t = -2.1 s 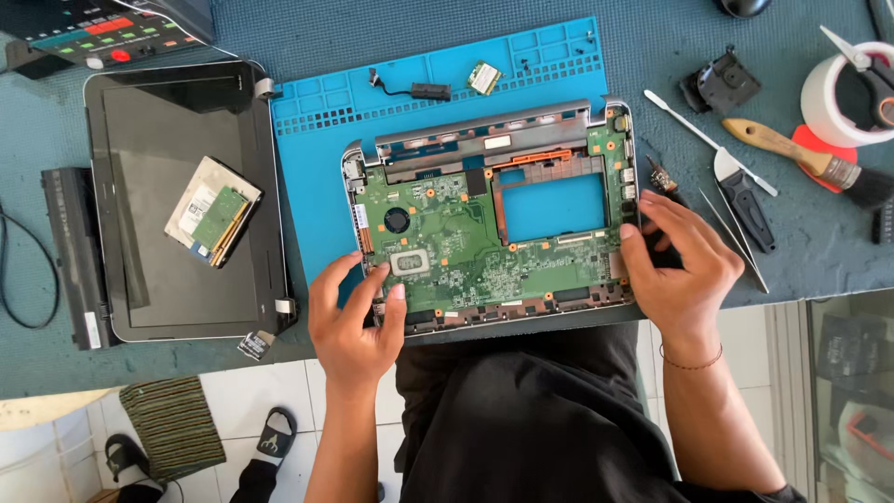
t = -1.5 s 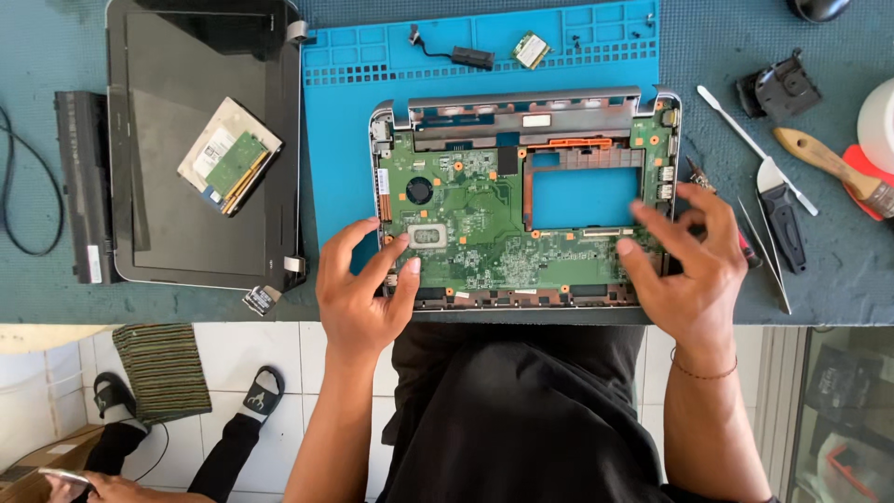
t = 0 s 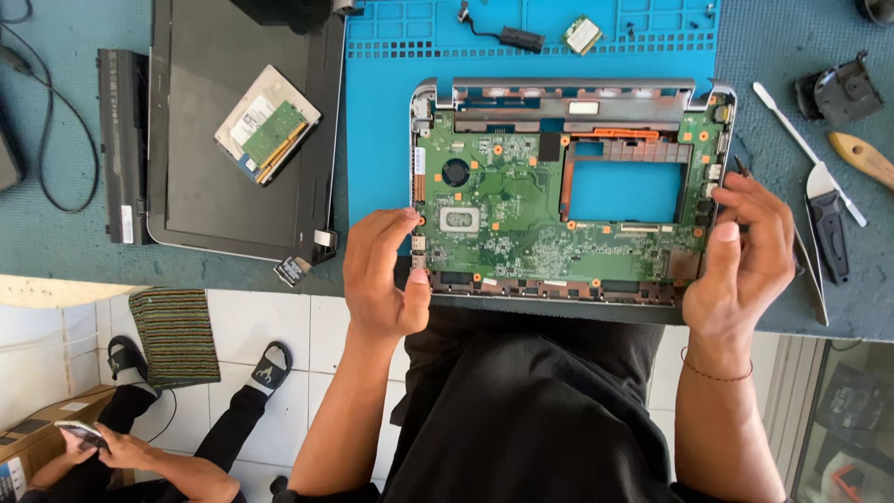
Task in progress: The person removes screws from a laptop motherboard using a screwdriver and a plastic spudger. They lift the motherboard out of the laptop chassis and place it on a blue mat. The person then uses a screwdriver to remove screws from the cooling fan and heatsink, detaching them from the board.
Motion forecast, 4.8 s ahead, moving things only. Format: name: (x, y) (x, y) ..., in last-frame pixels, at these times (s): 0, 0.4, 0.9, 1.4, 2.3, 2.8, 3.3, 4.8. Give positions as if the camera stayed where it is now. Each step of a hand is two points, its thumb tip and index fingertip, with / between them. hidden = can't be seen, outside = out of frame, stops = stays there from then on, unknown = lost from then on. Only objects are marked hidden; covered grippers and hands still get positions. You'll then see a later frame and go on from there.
left hand: (416, 268)/(416, 220) (452, 250)/(448, 223) (596, 282)/(619, 221) (604, 280)/(630, 221) (611, 273)/(637, 226) (619, 269)/(640, 224) (605, 273)/(642, 230) (622, 272)/(627, 253)
right hand: (732, 225)/(712, 200) (757, 238)/(729, 203) (805, 246)/(758, 213) (811, 246)/(765, 212) (725, 221)/(727, 214) (728, 221)/(726, 216) (727, 221)/(725, 216) (715, 226)/(738, 211)

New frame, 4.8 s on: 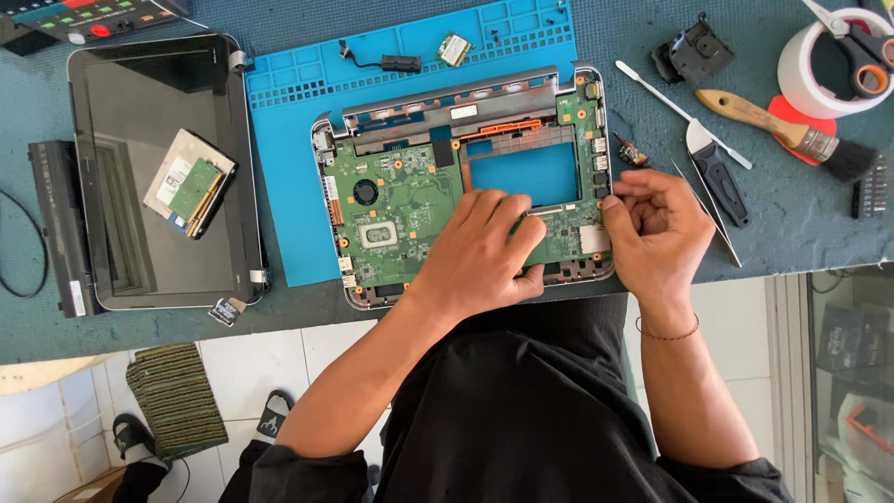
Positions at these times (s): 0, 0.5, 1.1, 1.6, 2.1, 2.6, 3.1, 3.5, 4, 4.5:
laptop chassis with green motherboard: (464, 187) (463, 188) (466, 194) (444, 197) (452, 196) stops
left hand: (531, 254)/(527, 235) (518, 260)/(509, 227) (396, 221)/(355, 188) (316, 228)/(314, 185) (317, 207)/(309, 182) (364, 210)/(355, 169) (366, 212)/(358, 170) (323, 210)/(313, 170) (317, 209)/(308, 167) (328, 211)/(317, 154)
right hand: (611, 195)/(626, 177) (610, 196)/(621, 186) (598, 197)/(609, 186) (456, 196)/(447, 150) (434, 185)/(432, 139) (433, 180)/(432, 140) (432, 178)/(436, 141) (433, 171)/(436, 142) (442, 165)/(446, 141) (443, 161)/(445, 140)

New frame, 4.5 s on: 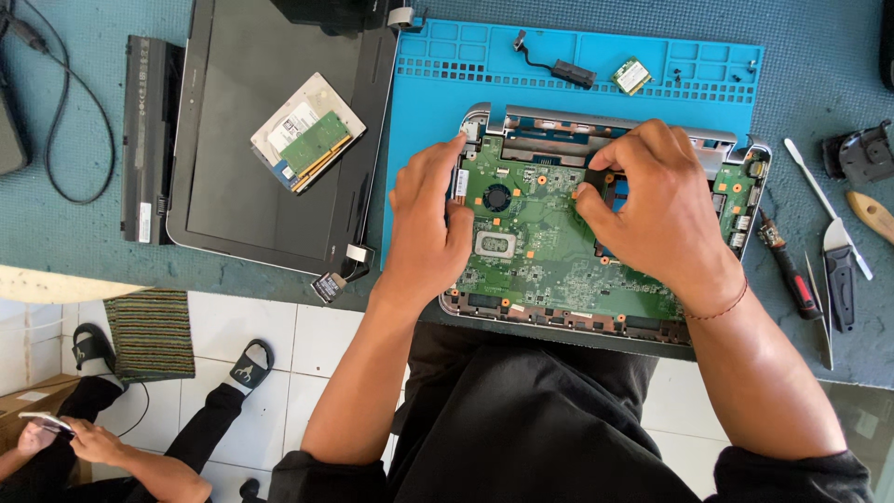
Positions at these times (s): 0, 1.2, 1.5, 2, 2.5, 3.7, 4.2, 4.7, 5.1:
laptop chassis with green motherboard: (599, 226) (601, 224) (602, 227) (602, 227) (602, 227) (602, 227) (595, 226) (599, 224) (619, 227)
small metal hinge bracket: (471, 131) (471, 132) (474, 130) (489, 202) (504, 244) (615, 165) (785, 93) (793, 90) (793, 90)
left hand: (453, 203)/(465, 142) (457, 156)/(461, 164) (450, 161)/(466, 163) (485, 233)/(482, 223) (484, 234)/(495, 233) (558, 233)/(551, 198) (622, 199)/(634, 148) (656, 223)/(671, 176) (572, 221)/(552, 187)
right hand: (587, 186)/(598, 166) (581, 192)/(597, 165) (502, 173)/(507, 124) (496, 228)/(490, 183) (530, 253)/(517, 248) (605, 176)/(614, 142) (786, 98)/(792, 73) (819, 161)/(825, 137) (751, 252)/(760, 223)

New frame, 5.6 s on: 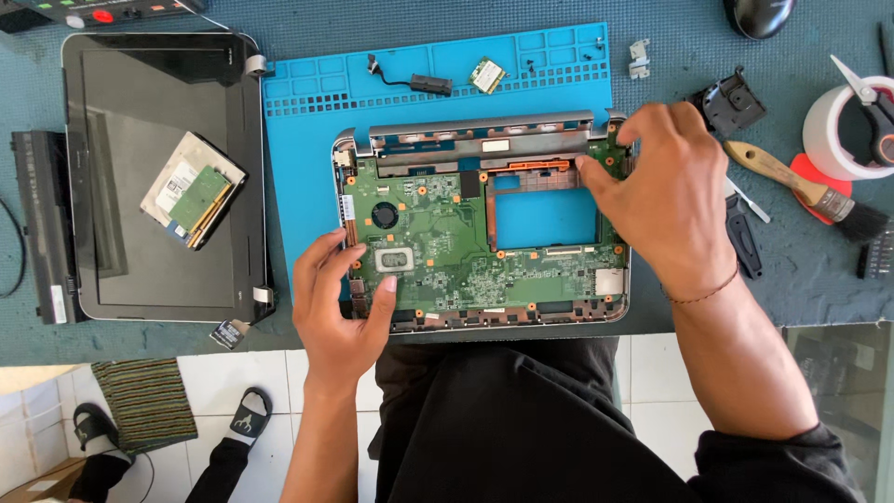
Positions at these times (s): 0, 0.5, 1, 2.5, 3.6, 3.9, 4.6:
laptop chassis with green motherboard: (483, 225) (484, 227) (484, 224) (497, 218) (499, 216) (501, 215) (494, 217)
thin silver spudger: (742, 197) (742, 197) (742, 197) (693, 148) (740, 173) (763, 155) (763, 170)
left hand: (385, 278)/(363, 251) (390, 277)/(373, 250) (554, 202)/(535, 178) (619, 214)/(613, 165) (648, 212)/(585, 172) (649, 212)/(588, 177) (601, 165)/(585, 187)
right hand: (582, 166)/(626, 140) (593, 167)/(639, 134) (593, 163)/(659, 133) (696, 169)/(700, 159) (704, 162)/(731, 170) (735, 146)/(746, 151) (731, 159)/(746, 163)

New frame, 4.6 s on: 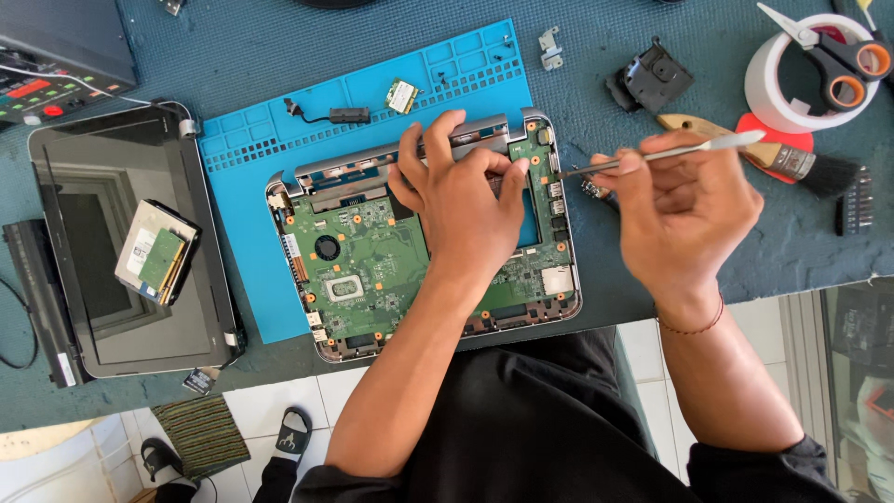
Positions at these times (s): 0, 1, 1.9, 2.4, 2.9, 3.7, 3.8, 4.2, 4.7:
thin silver spudger: (665, 154) (631, 137) (672, 114) (672, 120) (679, 141) (595, 201) (588, 205) (599, 212) (594, 211)
left hand: (525, 166)/(514, 190) (520, 167)/(515, 190) (524, 163)/(516, 187) (526, 166)/(517, 187) (520, 181)/(517, 182) (307, 316)/(292, 297) (301, 310)/(288, 292) (293, 306)/(293, 288) (292, 306)/(291, 287)
right hand: (631, 146)/(647, 148) (597, 128)/(608, 138) (641, 105)/(664, 108) (644, 108)/(666, 111) (648, 132)/(665, 113) (580, 221)/(610, 248) (578, 224)/(611, 254) (582, 221)/(599, 232) (581, 222)/(610, 241)

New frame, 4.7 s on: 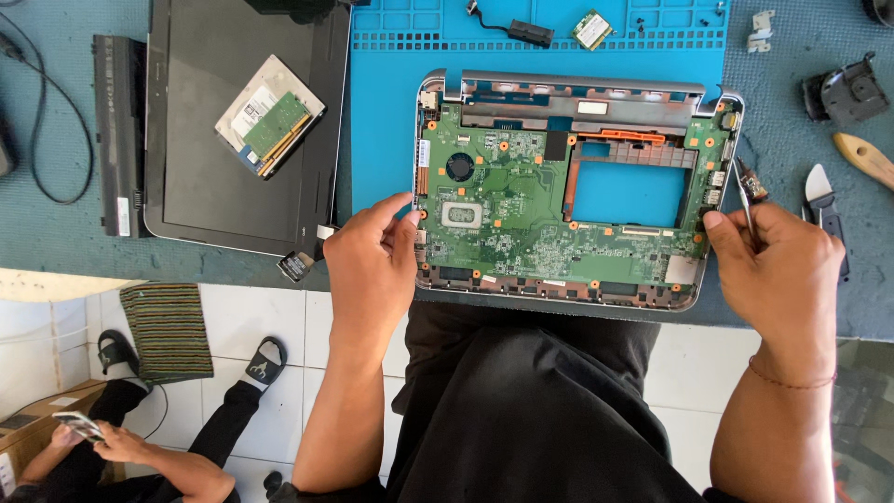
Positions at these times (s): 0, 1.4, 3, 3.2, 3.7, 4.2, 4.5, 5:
laptop chassis with green motherboard: (573, 191) (541, 192) (553, 184) (551, 186) (540, 181) (550, 186) stops
thin silver spudger: (746, 210) (337, 28) outside (432, 35) (363, 30) stops
left hand: (410, 216)/(413, 197) (448, 273)/(404, 222) (440, 275)/(405, 292) (432, 273)/(398, 288) (418, 263)/(389, 293) (420, 261)/(392, 281) (422, 241)/(401, 264) (425, 248)/(386, 266)
right hand: (713, 219)/(735, 246) (385, 10)/(404, 16) outside (460, 59)/(445, 31) (456, 124)/(432, 120) (445, 124)/(433, 126) (443, 121)/(427, 122) (475, 100)/(456, 81)

